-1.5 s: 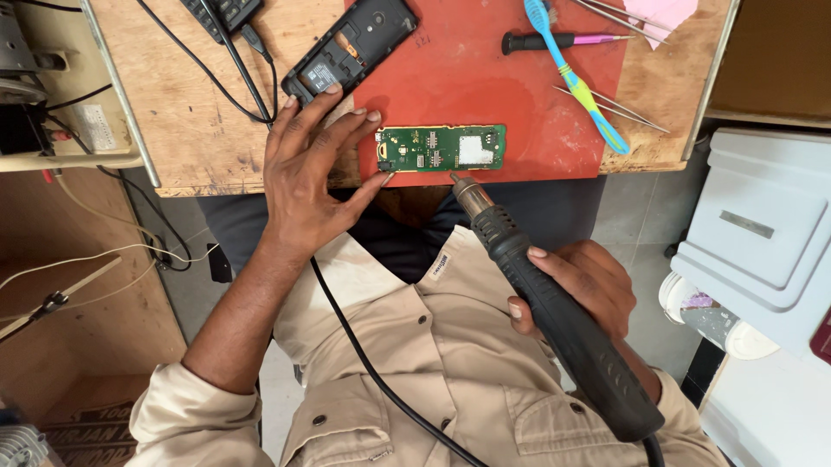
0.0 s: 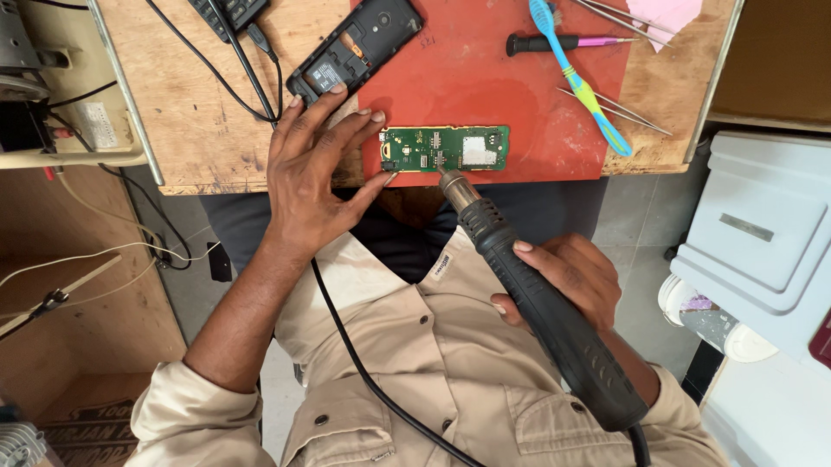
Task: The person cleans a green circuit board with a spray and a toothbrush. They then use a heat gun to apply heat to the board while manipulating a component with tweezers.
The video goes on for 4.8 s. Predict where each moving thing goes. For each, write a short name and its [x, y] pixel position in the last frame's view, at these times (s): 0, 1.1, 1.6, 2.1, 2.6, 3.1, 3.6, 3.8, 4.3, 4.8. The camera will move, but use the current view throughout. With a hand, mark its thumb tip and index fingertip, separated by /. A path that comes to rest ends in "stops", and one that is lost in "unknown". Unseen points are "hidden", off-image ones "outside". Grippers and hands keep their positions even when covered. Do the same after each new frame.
black heat gun: [545, 304] [545, 305] [552, 293] [555, 291] [570, 291] [584, 300] [589, 305] [585, 304] stops
left hand: [390, 173]/[365, 115] [391, 177]/[368, 116] [402, 190]/[389, 124] [426, 212]/[404, 115] [430, 216]/[413, 116] [432, 221]/[421, 123] [431, 219]/[404, 114] [431, 220]/[402, 112] [276, 76]/outside [274, 47]/outside
right hand: [487, 284]/[522, 241] [488, 289]/[522, 244] [497, 276]/[537, 233] [501, 275]/[544, 234] [522, 267]/[560, 235] [538, 269]/[571, 243] [544, 270]/[576, 242] [539, 269]/[570, 241] stops

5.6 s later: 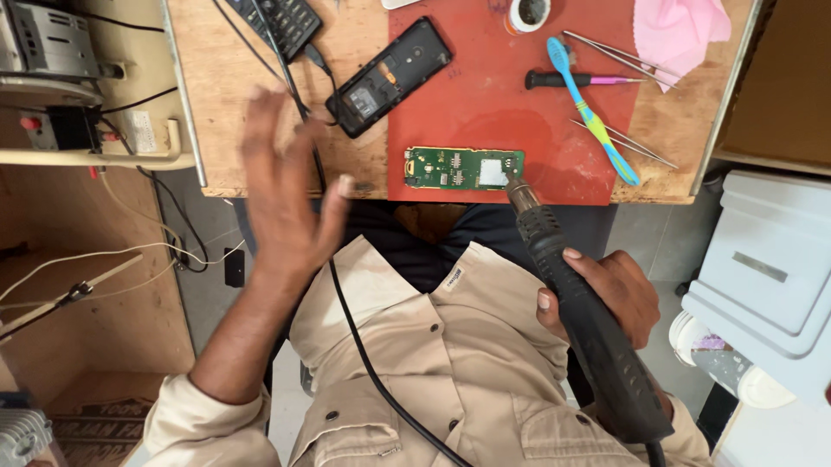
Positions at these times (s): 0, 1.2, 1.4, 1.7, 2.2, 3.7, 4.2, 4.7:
black heat gun: [587, 306] [574, 306] [589, 312] [599, 307] [585, 306] [612, 308] [603, 315] [596, 318]
left hand: [348, 170]/[316, 118] [448, 247]/[439, 162] [448, 246]/[442, 161] [446, 245]/[442, 159] [446, 236]/[448, 161] [452, 233]/[437, 152] stops
right hand: [546, 276]/[578, 257] [530, 283]/[567, 256] [536, 283]/[572, 257] [547, 275]/[581, 250] [537, 279]/[568, 250] [560, 270]/[589, 246] [554, 279]/[576, 252] [550, 281]/[571, 253]

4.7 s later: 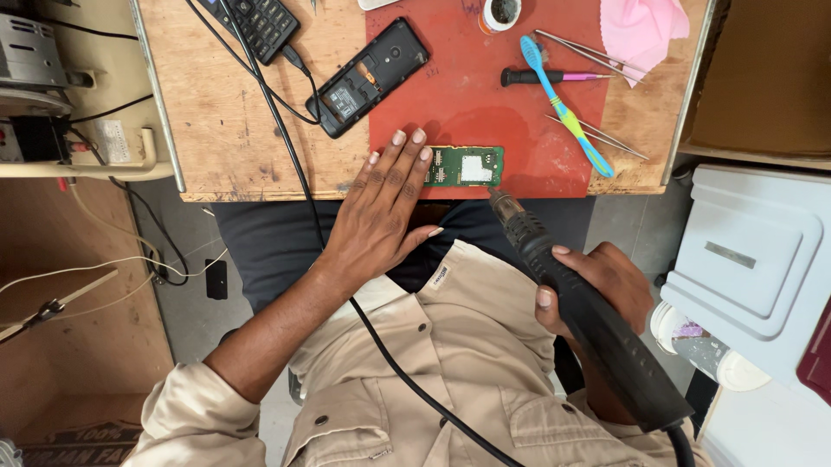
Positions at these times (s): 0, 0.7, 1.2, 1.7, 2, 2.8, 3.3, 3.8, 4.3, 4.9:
black heat gun: [587, 311] [573, 309] [562, 308] [546, 307] [546, 306] [558, 303] [568, 300] [573, 298] [573, 292] [564, 299]
right hand: [541, 277]/[560, 249] [531, 275]/[554, 248] [519, 279]/[542, 248] [502, 283]/[525, 251] [500, 283]/[524, 249] [513, 275]/[540, 242] [529, 269]/[554, 241] [530, 267]/[558, 241] [527, 263]/[557, 236] [521, 271]/[550, 240]

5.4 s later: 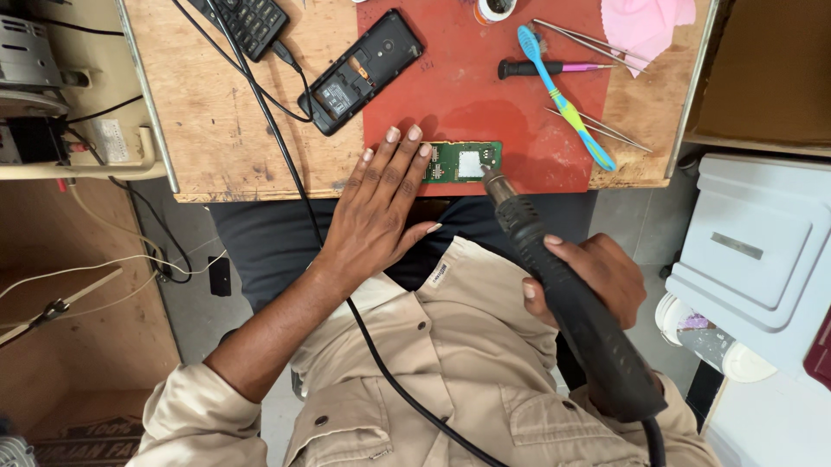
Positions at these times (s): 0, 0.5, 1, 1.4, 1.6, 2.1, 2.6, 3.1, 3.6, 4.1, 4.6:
black heat gun: [573, 294] [570, 300] [578, 297] [578, 295] [581, 296] [583, 292] [584, 293] [584, 287] [588, 289] [575, 291] [565, 299]
left hand: [439, 228]/[422, 149] [439, 229]/[424, 149] [438, 229]/[425, 148] [439, 228]/[426, 149] [439, 228]/[427, 149] [439, 229]/[426, 149] [439, 228]/[426, 149] [439, 229]/[425, 149] [438, 229]/[425, 149] [434, 221]/[414, 143] [411, 191]/[392, 151]

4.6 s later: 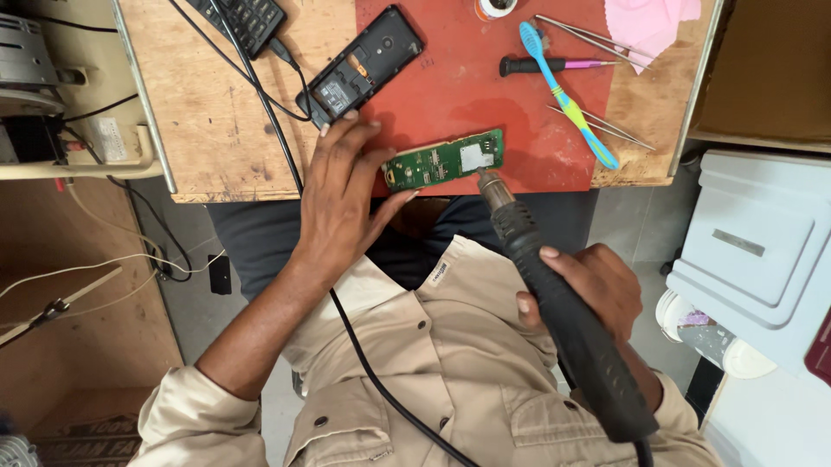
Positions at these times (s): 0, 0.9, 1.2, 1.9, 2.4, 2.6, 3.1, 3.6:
black heat gun: [566, 305] [557, 284] [562, 287] [556, 290] [560, 294] [560, 295] [566, 299] [567, 303]
left hand: [409, 193]/[388, 152] [414, 189]/[390, 167] [412, 188]/[390, 169] [411, 186]/[389, 168] [409, 189]/[387, 162] [407, 189]/[384, 146] [409, 189]/[386, 152] [407, 189]/[386, 173]

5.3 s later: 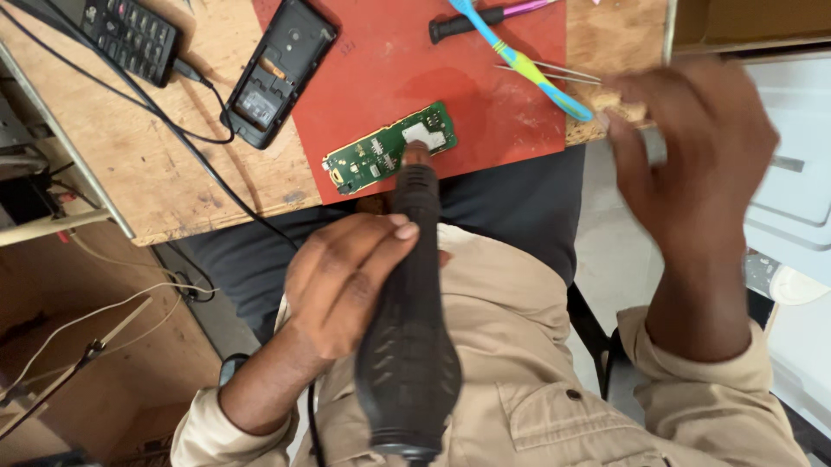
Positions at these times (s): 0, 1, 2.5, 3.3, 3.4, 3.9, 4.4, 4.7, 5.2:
black heat gun: [412, 305] [356, 299] [343, 294] [338, 291] [339, 291] [336, 292] [322, 288] [314, 283] [314, 327]
green circuit board: [390, 148] [390, 148] [390, 148] [390, 148] [390, 148] [380, 148] [378, 142] [373, 133] [345, 168]
metal tweezers: hidden hidden [458, 135] [461, 135] [459, 135] [476, 141] [469, 178] [470, 163] [532, 31]
left hand: [439, 247]/[406, 222] [404, 252]/[355, 237] [401, 265]/[344, 246] [400, 264]/[340, 242] [397, 264]/[340, 242] [398, 269]/[340, 248] [387, 265]/[327, 245] [386, 264]/[319, 241] [376, 274]/[320, 253]
right hand: [593, 132]/[619, 107] outside [473, 147]/[469, 127] [479, 140]/[477, 134] [482, 141]/[474, 130] [481, 143]/[470, 131] [480, 194]/[473, 171] [484, 177]/[479, 160] [523, 39]/[522, 24]

